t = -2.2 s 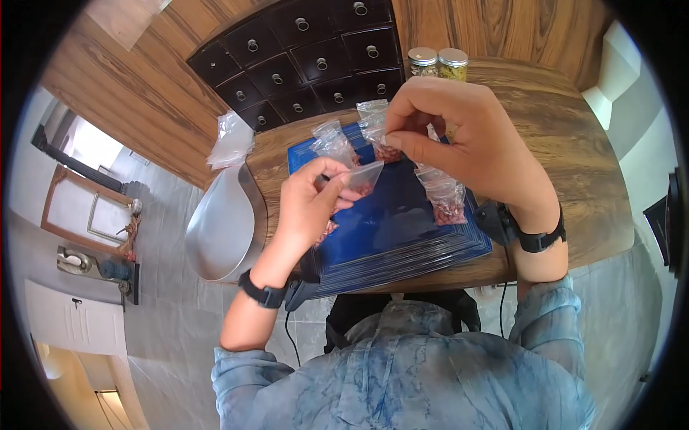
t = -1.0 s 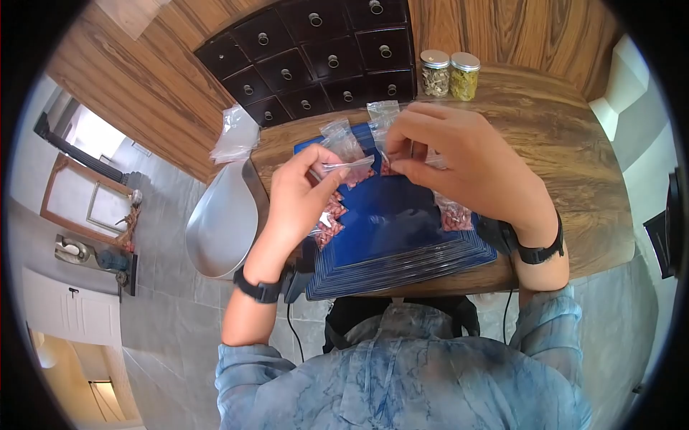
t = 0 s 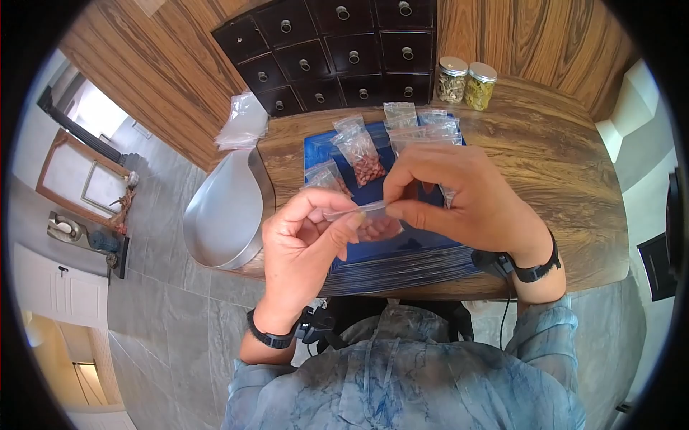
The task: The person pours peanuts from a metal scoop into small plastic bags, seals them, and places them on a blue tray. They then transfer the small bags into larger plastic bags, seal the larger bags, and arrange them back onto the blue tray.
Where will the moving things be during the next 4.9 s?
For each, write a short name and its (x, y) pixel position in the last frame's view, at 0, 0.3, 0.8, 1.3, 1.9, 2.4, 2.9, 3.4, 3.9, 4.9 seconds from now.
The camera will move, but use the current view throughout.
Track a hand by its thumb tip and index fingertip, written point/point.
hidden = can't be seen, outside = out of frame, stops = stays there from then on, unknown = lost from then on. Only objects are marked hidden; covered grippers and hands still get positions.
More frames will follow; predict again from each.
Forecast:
small zip bag of peanuts: (376, 223) (381, 224) (380, 225) (384, 224) (386, 226) (389, 216) (399, 190) hidden hidden hidden
left hand: (356, 220)/(351, 207) (363, 223)/(359, 210) (369, 219)/(368, 203) (355, 219)/(350, 210) (352, 223)/(349, 212) (349, 197)/(346, 194) (378, 174)/(381, 180) (406, 161)/(413, 156) (381, 146)/(380, 140) (321, 179)/(318, 172)
right hand: (400, 211)/(406, 195) (401, 214)/(405, 201) (394, 215)/(395, 203) (399, 210)/(406, 200) (401, 208)/(411, 196) (423, 189)/(433, 179) (448, 169)/(456, 158) (457, 170)/(459, 162) (456, 162)/(462, 153) (425, 181)/(428, 171)

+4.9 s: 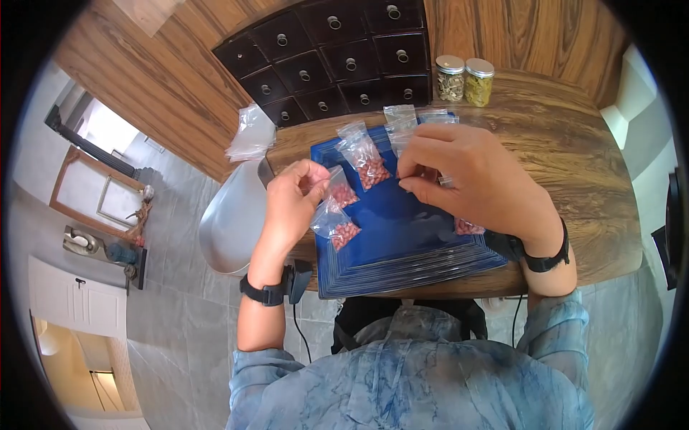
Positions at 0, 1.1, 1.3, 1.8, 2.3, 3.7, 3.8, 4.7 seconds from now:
small zip bag of peanuts: (339, 189) (377, 210) (376, 208) (380, 209) (385, 216) (384, 228) (384, 228) (362, 208)
left hand: (325, 185)/(321, 179) (347, 210)/(339, 198) (346, 211)/(337, 201) (350, 210)/(345, 203) (355, 208)/(353, 198) (368, 215)/(365, 204) (369, 216)/(365, 206) (340, 201)/(334, 195)
right hand: (415, 182)/(417, 171) (396, 194)/(404, 183) (400, 193)/(409, 181) (404, 194)/(415, 183) (398, 199)/(409, 187) (388, 219)/(399, 198) (389, 223)/(398, 200) (397, 199)/(400, 168)

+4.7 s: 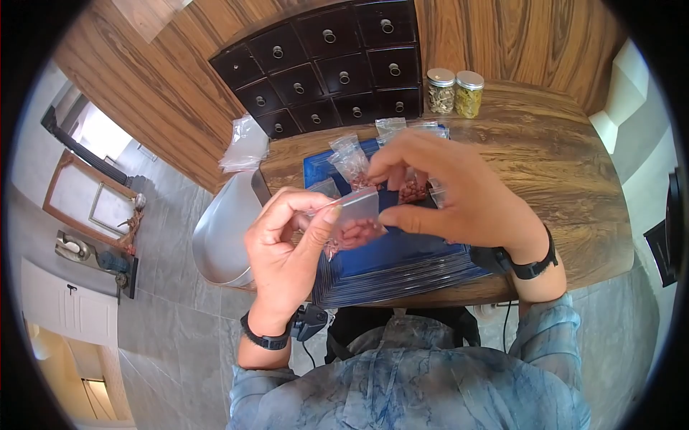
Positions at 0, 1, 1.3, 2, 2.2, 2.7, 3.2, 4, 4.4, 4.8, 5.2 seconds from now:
small zip bag of peanuts: (356, 219) (412, 199) stops
small zip bag of peanuts: (332, 247) (332, 247) (324, 230) (394, 240) (394, 238) (380, 230) (383, 229) (398, 232) (386, 231) (385, 240) (410, 220)
left hand: (335, 212)/(330, 207) (306, 218)/(297, 217) (309, 219)/(307, 212) (352, 225)/(349, 208) (354, 225)/(344, 212) (346, 230)/(339, 227) (350, 223)/(349, 218) (368, 218)/(368, 210) (360, 222)/(361, 215) (359, 233)/(360, 228) (308, 203)/(305, 195)
right hand: (390, 211)/(394, 181) (412, 201)/(405, 190) (403, 203)/(396, 188) (400, 212)/(405, 205) (400, 203)/(408, 198) (399, 200)/(401, 190) (397, 211)/(400, 196) (397, 212)/(402, 203) (397, 211)/(405, 200) (403, 215)/(406, 206) (425, 200)/(425, 198)

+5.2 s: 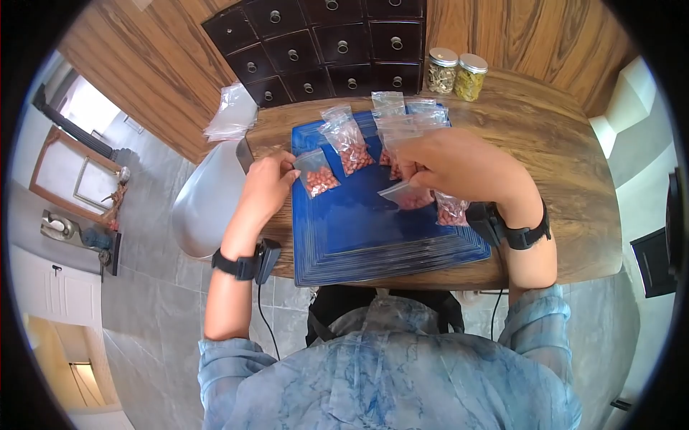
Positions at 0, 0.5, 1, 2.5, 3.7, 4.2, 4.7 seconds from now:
small zip bag of peanuts: (408, 195) (422, 193) (422, 193) hidden hidden hidden hidden
small zip bag of peanuts: (315, 174) (317, 172) (362, 200) (375, 196) (431, 200) stops
small zip bag of peanuts: (349, 146) (349, 146) (349, 146) (349, 146) (349, 146) (352, 148) (367, 185)
left hand: (295, 173)/(292, 165) (298, 161)/(296, 159) (335, 187)/(332, 182) (359, 193)/(362, 182) (352, 162)/(348, 156) (335, 146)/(332, 145) (334, 184)/(331, 182)
right hand: (422, 176)/(422, 174) (418, 160)/(419, 148) (398, 184)/(395, 172) (395, 186)/(408, 175) (446, 164)/(445, 159) (438, 159)/(438, 143) (398, 176)/(400, 163)

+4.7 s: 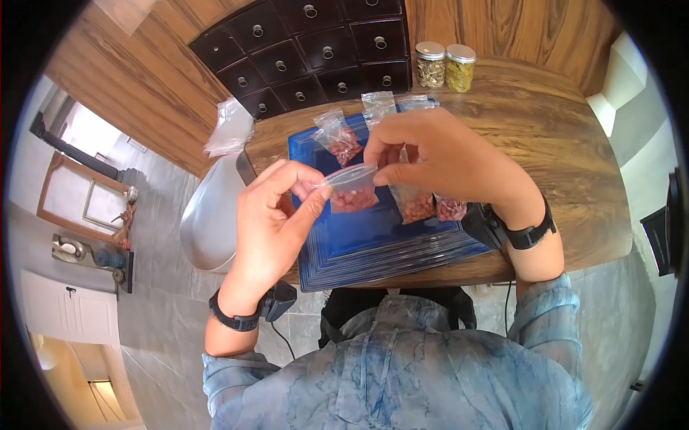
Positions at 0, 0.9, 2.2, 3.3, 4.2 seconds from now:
small zip bag of peanuts: (352, 189) (363, 194) (361, 204) (416, 204) (427, 250)
small zip bag of peanuts: (340, 143) (340, 143) (340, 143) (340, 143) (366, 189)
left hand: (323, 191)/(319, 189) (350, 192)/(350, 181) (340, 198)/(338, 193) (367, 178)/(363, 169) (344, 173)/(342, 171)
right hand: (382, 177)/(384, 164) (381, 186)/(385, 175) (377, 183)/(386, 177) (442, 162)/(436, 156) (399, 173)/(390, 148)

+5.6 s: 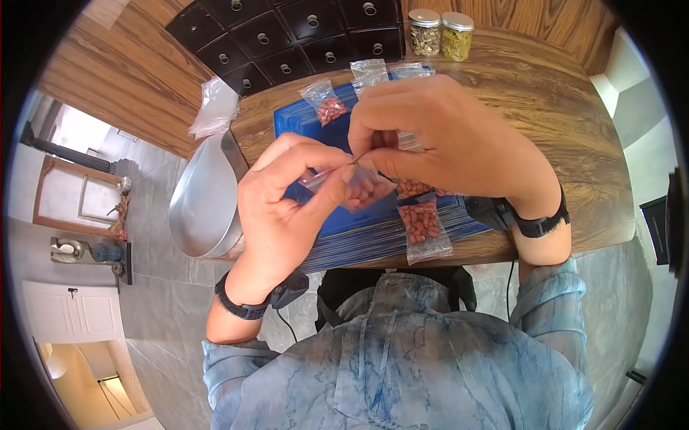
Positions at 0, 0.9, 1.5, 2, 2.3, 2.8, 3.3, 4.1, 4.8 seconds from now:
small zip bag of peanuts: (424, 229) (424, 229) (424, 229) (430, 229) (414, 184) stops
small zip bag of peanuts: (361, 185) (366, 177) (432, 182) (455, 185) stops
small zip bag of peanuts: (325, 102) (325, 102) (325, 102) (325, 102) (325, 102) (325, 102) (317, 138) (361, 244) (357, 244)
left hand: (338, 171)/(342, 159) (318, 177)/(323, 168) (390, 258)/(401, 226) (413, 233)/(418, 223) (400, 163)/(399, 157) (306, 88)/(300, 88) (298, 127)/(300, 123) (328, 249)/(331, 244) (361, 248)/(357, 236)
right hand: (371, 155)/(380, 147) (383, 149)/(396, 141) (454, 165)/(454, 158) (469, 159)/(468, 154) (464, 151)/(464, 139) (436, 133)/(436, 121) (388, 141)/(384, 117) (379, 241)/(379, 233) (375, 240)/(377, 235)

